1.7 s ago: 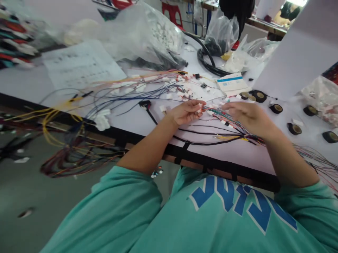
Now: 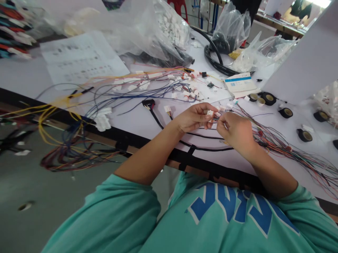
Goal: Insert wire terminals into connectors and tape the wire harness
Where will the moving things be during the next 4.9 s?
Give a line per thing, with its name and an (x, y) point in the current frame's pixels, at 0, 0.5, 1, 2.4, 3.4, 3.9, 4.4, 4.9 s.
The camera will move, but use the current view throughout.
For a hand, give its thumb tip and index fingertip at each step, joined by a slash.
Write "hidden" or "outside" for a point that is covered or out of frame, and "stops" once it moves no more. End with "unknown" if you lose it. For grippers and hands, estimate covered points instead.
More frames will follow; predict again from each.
multicolored wire harness with white connector: (236, 128) (236, 128) (245, 132) (238, 130) (239, 132) (239, 132) (239, 129) (240, 128)
left hand: (214, 120)/(216, 113) (213, 122)/(215, 114) (213, 114)/(212, 108) (212, 119)/(205, 114) unknown
right hand: (220, 123)/(220, 127) (216, 122)/(216, 127) (213, 115)/(214, 112) (261, 128)/(255, 124) (274, 151)/(269, 152) (269, 151)/(262, 148) (268, 148)/(263, 152) (271, 148)/(268, 151)

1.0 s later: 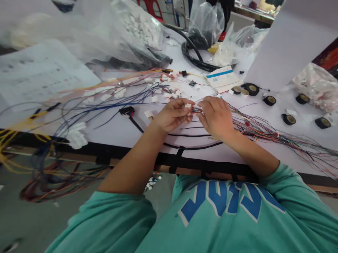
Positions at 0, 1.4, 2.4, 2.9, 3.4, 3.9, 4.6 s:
left hand: (194, 111)/(193, 105) (197, 116)/(190, 113) unknown
right hand: (196, 112)/(197, 109) (248, 118)/(241, 115) (263, 138)/(259, 140) (259, 139)/(252, 137) (258, 136)/(253, 141) (260, 136)/(258, 139) (262, 139)/(262, 140)

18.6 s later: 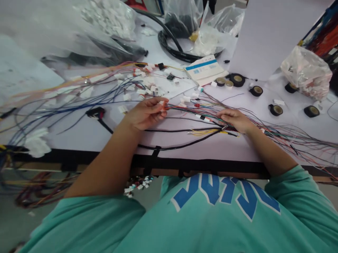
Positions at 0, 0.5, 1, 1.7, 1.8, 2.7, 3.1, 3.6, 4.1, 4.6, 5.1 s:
multicolored wire harness with white connector: (209, 115) (210, 119) (220, 138) (222, 136) stops
left hand: (169, 105)/(166, 101) (160, 110)/(161, 103) unknown
right hand: (219, 117)/(215, 117) (236, 113)/(232, 116) (229, 129)/(226, 134) (229, 130)/(223, 133) stops

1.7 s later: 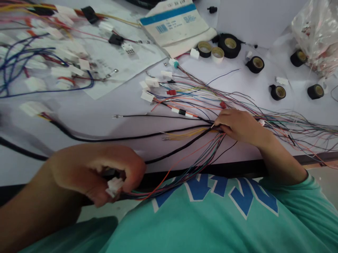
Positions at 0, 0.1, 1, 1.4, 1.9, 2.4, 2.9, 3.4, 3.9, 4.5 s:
left hand: (108, 204)/(116, 209) (110, 202)/(116, 207) (115, 190)/(123, 186) (118, 191)/(119, 185) (122, 190)/(122, 188) (122, 183)/(132, 185) (127, 182)/(134, 184) (131, 177)/(131, 182) (145, 167)/(142, 176) (147, 176)/(136, 180)

